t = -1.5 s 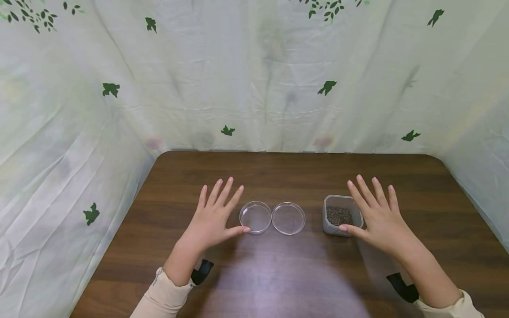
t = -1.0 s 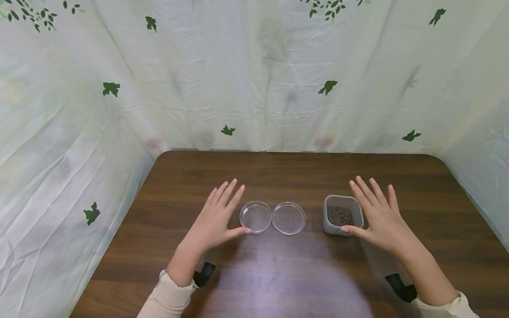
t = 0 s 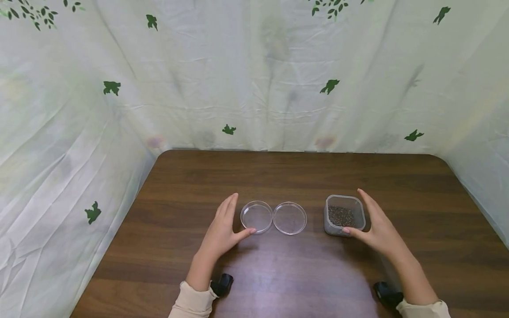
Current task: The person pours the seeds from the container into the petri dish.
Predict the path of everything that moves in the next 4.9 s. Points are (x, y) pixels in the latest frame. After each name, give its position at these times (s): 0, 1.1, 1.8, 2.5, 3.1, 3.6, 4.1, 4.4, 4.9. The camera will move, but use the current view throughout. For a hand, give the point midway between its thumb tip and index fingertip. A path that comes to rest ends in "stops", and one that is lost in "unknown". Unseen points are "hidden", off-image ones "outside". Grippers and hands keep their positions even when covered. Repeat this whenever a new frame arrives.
clear square plastic seed container: (344, 215) (344, 215) (344, 215) (344, 210) (334, 202) (316, 192) (300, 190) (293, 191) (285, 191)
right hand: (344, 209) (343, 212) (343, 213) (343, 208) (333, 199) (313, 192) (295, 189) (288, 190) (280, 190)

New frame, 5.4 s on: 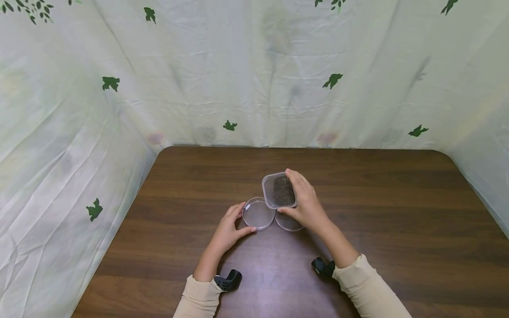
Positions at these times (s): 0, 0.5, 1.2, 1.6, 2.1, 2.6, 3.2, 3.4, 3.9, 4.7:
right hand: (275, 191) (270, 194) (265, 197) (264, 197) (262, 198) stops

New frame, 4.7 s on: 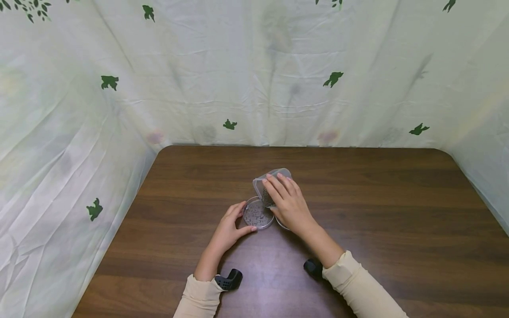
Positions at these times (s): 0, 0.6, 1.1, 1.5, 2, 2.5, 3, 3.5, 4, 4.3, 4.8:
clear square plastic seed container: (273, 187) (273, 187) (272, 187) (273, 187) (273, 187) (274, 187) (275, 187) (276, 187) (276, 188) (279, 188) (284, 187)

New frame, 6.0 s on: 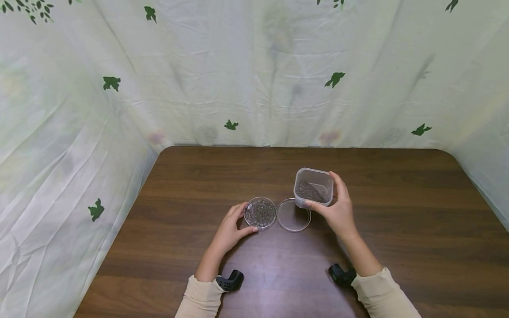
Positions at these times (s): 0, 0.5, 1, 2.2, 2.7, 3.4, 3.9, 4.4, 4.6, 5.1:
clear square plastic seed container: (313, 188) (331, 189) (343, 192) (347, 194) stops
right hand: (311, 187) (329, 188) (340, 190) (349, 191) (350, 188) (333, 197) (315, 205) (303, 208) (300, 209) (295, 212)

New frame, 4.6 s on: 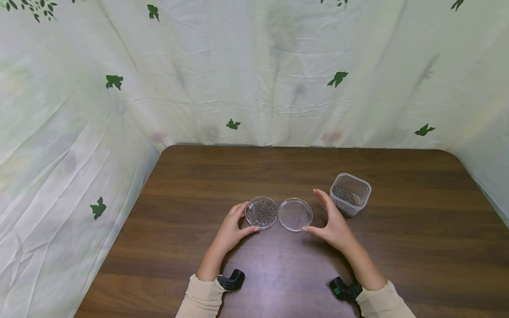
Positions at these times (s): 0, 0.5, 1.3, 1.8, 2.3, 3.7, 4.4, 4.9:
clear round petri dish lid: (295, 215) (295, 215) (295, 215) (295, 214) (295, 214) (287, 213) (282, 212) (279, 212)
right hand: (301, 209) (297, 212) (294, 215) (295, 215) (294, 213) (282, 206) (274, 208) (270, 209)

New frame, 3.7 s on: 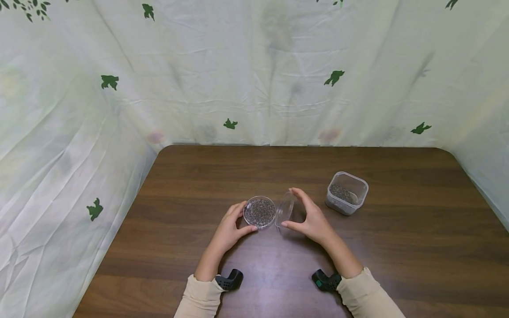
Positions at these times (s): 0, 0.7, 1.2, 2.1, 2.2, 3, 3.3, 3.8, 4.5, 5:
clear round petri dish lid: (285, 212) (280, 211) (276, 211) (272, 210) (272, 210) (268, 209) (266, 209) (264, 208) stops
right hand: (279, 205) (272, 207) (268, 208) (266, 209) (266, 208) (263, 208) stops

